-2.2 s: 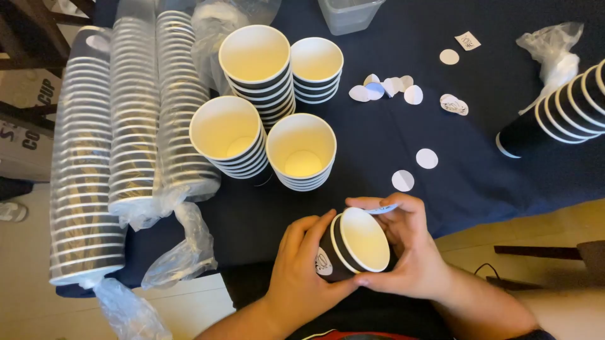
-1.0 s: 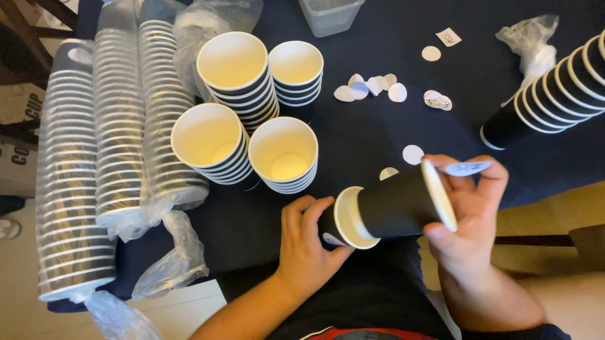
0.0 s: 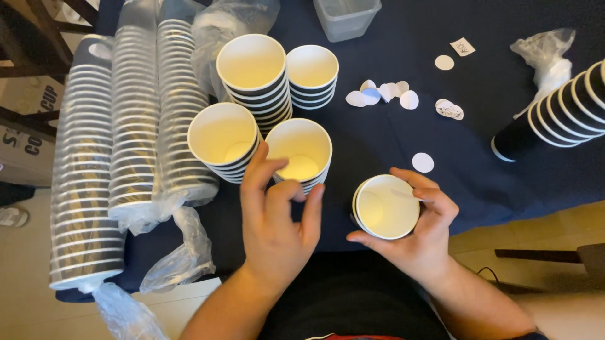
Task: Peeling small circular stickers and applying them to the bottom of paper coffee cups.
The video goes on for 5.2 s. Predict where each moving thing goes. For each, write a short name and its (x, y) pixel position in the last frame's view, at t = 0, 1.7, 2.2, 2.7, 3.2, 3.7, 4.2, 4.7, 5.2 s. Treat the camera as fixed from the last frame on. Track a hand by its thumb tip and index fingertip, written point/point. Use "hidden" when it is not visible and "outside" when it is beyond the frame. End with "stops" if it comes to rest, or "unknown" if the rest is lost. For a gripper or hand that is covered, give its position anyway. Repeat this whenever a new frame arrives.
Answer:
black paper cup with logo sticker: (357, 210) (364, 231) (360, 197) (357, 167) (353, 150) stops
black paper cup: (387, 206) (367, 213) hidden hidden hidden hidden hidden hidden hidden
stack of labelled black paper cups: (300, 154) (257, 263) (351, 161) (354, 116) (376, 104) (370, 98) stops
stack of plain black paper cups: (227, 143) (227, 143) (227, 143) (221, 151) (252, 174) (254, 188) (270, 202) (299, 204) (288, 196)
black paper cup: hidden hidden hidden hidden (279, 213) (277, 227) (295, 239) (301, 247) (303, 238)
round white logo sticker: (406, 195) (392, 214) (407, 165) (408, 117) (417, 111) (382, 194) (336, 224) (332, 234) (332, 240)
left hand: (317, 187)/(299, 195) (159, 304)/(256, 203) (297, 221)/(224, 196) (263, 172)/(180, 149) (257, 211)/(237, 162) (240, 212)/(272, 174) (243, 236)/(284, 179) (264, 217)/(301, 192) (263, 212)/(300, 194)
right hand: (354, 243)/(419, 197) (342, 242)/(398, 215) (337, 211)/(408, 157) (342, 169)/(407, 118) (354, 148)/(417, 111) (392, 198)/(385, 195) (343, 232)/(340, 218) (342, 237)/(335, 232) (336, 242)/(334, 234)

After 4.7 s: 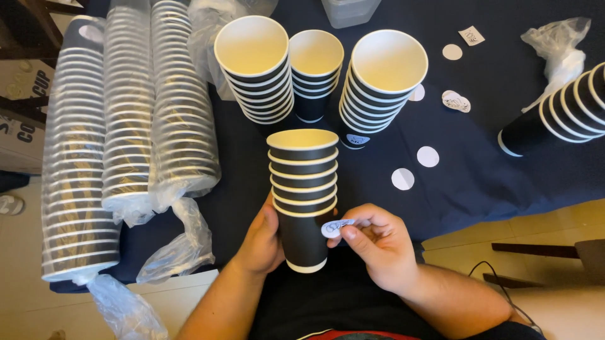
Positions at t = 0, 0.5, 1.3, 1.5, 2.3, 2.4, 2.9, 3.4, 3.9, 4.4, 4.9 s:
stack of plain black paper cups: (304, 196) (292, 187) (274, 170) (271, 171) (264, 175) (264, 176) (264, 180) (258, 209) (276, 210) (284, 210) (276, 224)
black paper cup: (305, 241) (308, 232) (301, 207) (300, 208) (303, 209) (303, 209) (307, 211) (315, 219) (326, 249) (324, 251) (328, 244)
round white logo sticker: (337, 228) (338, 234) (331, 216) (324, 221) (318, 214) (318, 214) (318, 216) (316, 233) (326, 260) stops
left hand: (267, 209)/(306, 184) (266, 204)/(304, 186) (270, 202)/(279, 166) (267, 202)/(271, 164) (273, 212)/(259, 172) (274, 214)/(259, 173) (280, 223)/(255, 182) (286, 252)/(269, 216) (284, 263)/(283, 220) (285, 255)/(289, 213) (277, 260)/(272, 195)
right hand: (348, 230)/(341, 225) (342, 236)/(340, 228) (337, 224)/(333, 221) (335, 224)/(327, 226) (324, 226)/(318, 227) (324, 226)/(318, 227) (323, 224)/(316, 228) (316, 237)/(328, 247) (325, 271)/(342, 211) (355, 231)/(340, 206) (307, 277)/(314, 202)

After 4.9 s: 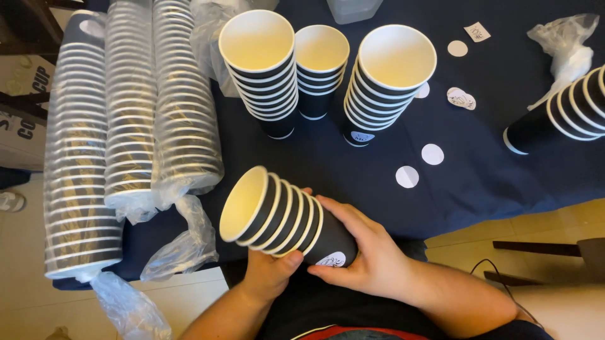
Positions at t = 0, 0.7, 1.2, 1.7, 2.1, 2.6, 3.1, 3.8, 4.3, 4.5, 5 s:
stack of plain black paper cups: (282, 220) (256, 186) (269, 174) (287, 170) stops
black paper cup: (333, 241) (513, 85) (405, 46) stops
white round sticker backing: (407, 177) (407, 177) (407, 177) (409, 176) (437, 141) (433, 140) (382, 183) (395, 155) (390, 159) (396, 154) (416, 137)
white round sticker backing: (432, 154) (432, 154) (432, 154) (432, 154) (432, 154) (457, 138) (394, 185) (400, 154) hidden hidden hidden
left hand: (283, 256)/(277, 191) (296, 208)/(262, 179) (301, 201)/(249, 160) (312, 205)/(268, 159) (312, 206)/(269, 160) (310, 206)/(268, 161) (311, 206)/(269, 162) (311, 207)/(265, 160) stops
right hand: (312, 274)/(319, 198) (429, 124)/outside (395, 97)/(481, 4) (405, 181)/(413, 154) (444, 144)/(443, 125) (435, 142)/(447, 117) (379, 190)/(372, 177) (392, 161)/(391, 147) (389, 173)/(389, 134) (390, 164)/(388, 140) (413, 147)/(411, 130)

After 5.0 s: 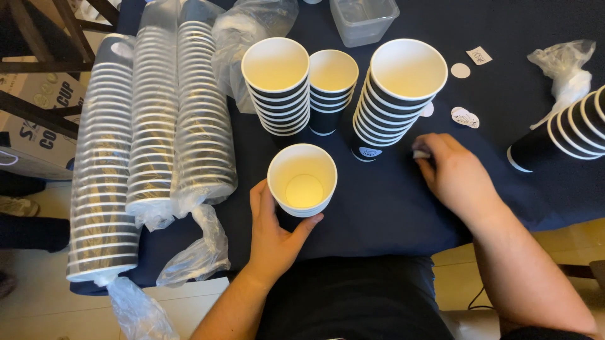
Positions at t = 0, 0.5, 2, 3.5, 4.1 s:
white round sticker backing: (421, 153) (391, 153) (414, 129) hidden hidden
right hand: (418, 163)/(415, 146) (398, 163)/(398, 154) (417, 137)/(413, 124) (416, 126)/(424, 97) (446, 122)/(460, 90)

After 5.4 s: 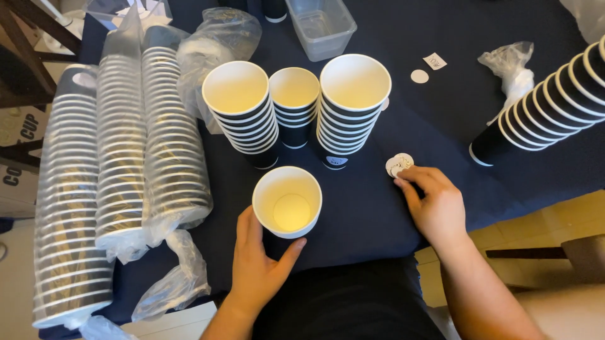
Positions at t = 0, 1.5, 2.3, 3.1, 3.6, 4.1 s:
round white sticker with backing: hidden (412, 175) (342, 245) (335, 251) stops
left hand: (301, 241)/(265, 200) (303, 241)/(260, 198) (336, 247)/(333, 243) (326, 249)/(327, 248) stops
right hand: (399, 179)/(402, 173) (410, 177)/(410, 174) (342, 248)/(344, 245) (335, 259)/(341, 255) stops

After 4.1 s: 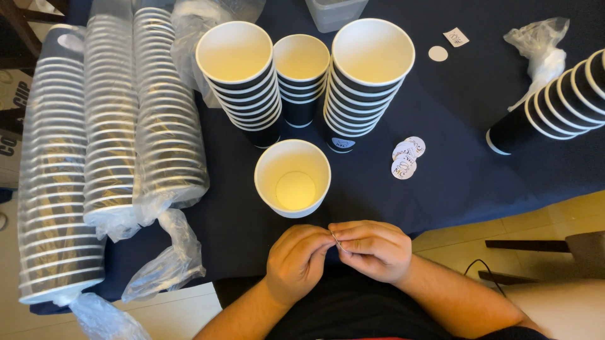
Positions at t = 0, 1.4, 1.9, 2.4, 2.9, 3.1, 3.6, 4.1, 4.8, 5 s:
round white sticker with backing: (337, 240) (345, 248) (344, 248) (342, 244) (340, 242) (339, 241) (338, 236) (350, 231) (346, 234) (346, 236)
right hand: (337, 250)/(344, 245) (339, 253)/(347, 250) (338, 252)/(346, 249) (341, 249)/(344, 245) (338, 250)/(342, 244) (338, 250)/(343, 243) (338, 248)/(344, 240) (349, 239)/(349, 218) (345, 240)/(345, 227) (345, 242)/(344, 229)

